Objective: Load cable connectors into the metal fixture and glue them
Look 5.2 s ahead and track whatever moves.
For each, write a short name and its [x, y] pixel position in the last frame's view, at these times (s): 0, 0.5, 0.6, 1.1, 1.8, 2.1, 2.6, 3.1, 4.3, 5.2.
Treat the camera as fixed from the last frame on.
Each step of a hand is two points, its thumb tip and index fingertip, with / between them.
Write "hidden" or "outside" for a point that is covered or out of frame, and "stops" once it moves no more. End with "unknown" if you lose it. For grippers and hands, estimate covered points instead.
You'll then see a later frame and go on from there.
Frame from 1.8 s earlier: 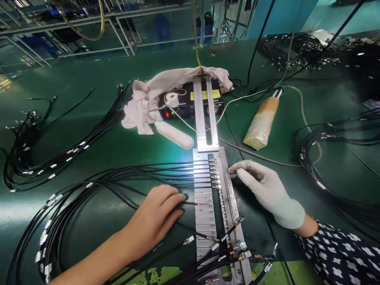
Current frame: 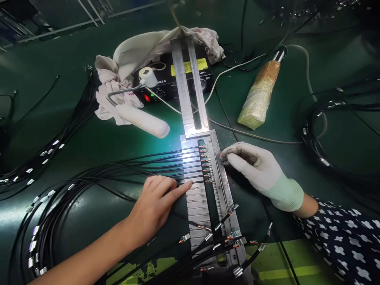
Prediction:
bundle of black cables with metal connectors: [40, 226] [42, 231] [43, 231] [39, 234] [39, 234] [39, 234] [39, 234] [39, 240] [40, 227] [40, 227]
black cable with metal connector: [194, 224] [194, 224] [194, 224] [189, 207] [195, 188] [193, 189] [191, 179] stops
black cable with metal connector: hidden hidden hidden hidden hidden hidden [138, 255] [134, 171] [193, 183] [187, 191]
left hand: [173, 194]/[191, 184] [193, 193]/[209, 184] [195, 189]/[209, 181] [175, 214]/[187, 212] [180, 196]/[196, 190] [177, 201]/[195, 191] [138, 258]/[135, 258] [145, 199]/[149, 188] [179, 193]/[194, 184] [172, 203]/[184, 193]
right hand: [227, 155]/[222, 158] [247, 250]/[237, 245] [258, 275]/[247, 274] [236, 169]/[232, 177] [233, 165]/[230, 172] [217, 170]/[216, 154] [213, 154]/[213, 142] outside/[234, 272] [233, 165]/[228, 167] [232, 166]/[227, 169]

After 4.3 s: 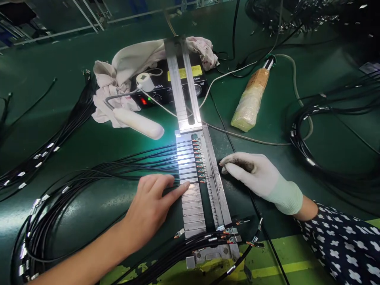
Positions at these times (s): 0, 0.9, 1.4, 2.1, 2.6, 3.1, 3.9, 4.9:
bundle of black cables with metal connectors: [33, 226] [33, 226] [33, 226] [33, 226] [31, 255] [31, 208] stops
black cable with metal connector: [188, 184] [182, 190] [192, 185] [189, 185] stops
black cable with metal connector: hidden hidden hidden hidden hidden [140, 231] [135, 240] [188, 191]
left hand: [174, 194]/[189, 185] [167, 203]/[178, 194] [182, 196]/[191, 189] [178, 255]/[178, 212] outside/[140, 275] [88, 252]/[88, 260] [122, 251]/[126, 252] [181, 201]/[193, 195]

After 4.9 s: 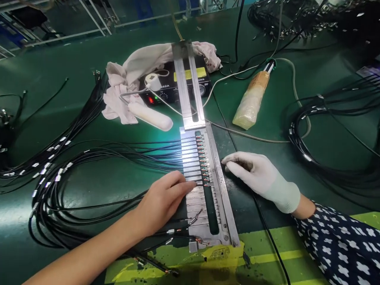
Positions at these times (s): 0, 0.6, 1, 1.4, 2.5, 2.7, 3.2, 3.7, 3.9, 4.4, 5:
black cable with metal connector: hidden hidden hidden [177, 214] [193, 189] [194, 189] [195, 192] [194, 192] [197, 190] [193, 192] [193, 192]
black cable with metal connector: hidden hidden hidden hidden hidden hidden hidden hidden hidden [158, 240] [137, 246]
left hand: [185, 191]/[196, 186] [184, 194]/[198, 187] [191, 195]/[204, 186] [174, 217]/[180, 211] [182, 198]/[196, 192] [183, 198]/[196, 191] [180, 200]/[196, 191] [179, 204]/[194, 192] [194, 200]/[208, 190] [157, 246]/[162, 241] [126, 262]/[135, 257]
right hand: [228, 164]/[223, 165] [228, 164]/[223, 165] [229, 164]/[224, 165] [209, 224]/[197, 215] [232, 171]/[226, 168] [232, 171]/[226, 170] [232, 170]/[226, 170] [231, 169]/[225, 170] [231, 169]/[225, 169] [224, 201]/[216, 197] [216, 228]/[202, 222]

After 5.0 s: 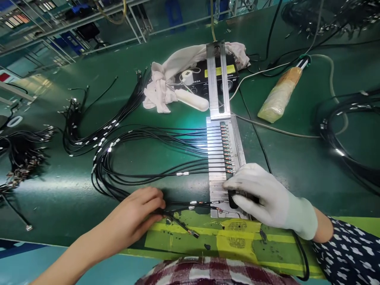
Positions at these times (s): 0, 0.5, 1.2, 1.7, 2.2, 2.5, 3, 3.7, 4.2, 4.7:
black cable with metal connector: [166, 204] [162, 204] [195, 186] [201, 192] [187, 190] [190, 190] [204, 188] [191, 190] [198, 171] [217, 174]
left hand: [159, 213]/[164, 212] [155, 211]/[159, 214] [188, 188]/[192, 186] [200, 199]/[204, 197] [181, 196]/[187, 194] [181, 199]/[188, 197] [201, 191]/[205, 188] [183, 197]/[187, 193] [177, 183]/[189, 173] [204, 176]/[217, 174]
right hand: [236, 198]/[225, 190] [236, 198]/[226, 192] [256, 169]/[249, 168] [254, 165]/[247, 163] [253, 164]/[246, 163] [253, 165]/[246, 163] [232, 186]/[225, 181] [221, 204]/[225, 207] [259, 167]/[259, 175] [251, 165]/[251, 171]

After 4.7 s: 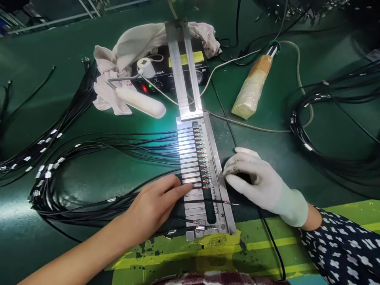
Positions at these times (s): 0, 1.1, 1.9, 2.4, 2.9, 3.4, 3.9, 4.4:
black cable with metal connector: [199, 201] [201, 205] [190, 191] [194, 195] [194, 194] [193, 192] [190, 194] [190, 198]
left hand: [176, 195]/[192, 188] [196, 216]/[204, 216] [174, 205]/[189, 196] [175, 208]/[195, 197] [169, 207]/[194, 193] [168, 210]/[193, 194] [172, 215]/[189, 198] [172, 222]/[185, 210]
right hand: [226, 176]/[227, 181] [227, 172]/[230, 182] [225, 171]/[226, 179] [225, 171]/[226, 179] [225, 171]/[227, 179] [223, 181]/[220, 182] [208, 205]/[201, 199] [217, 198]/[208, 188]

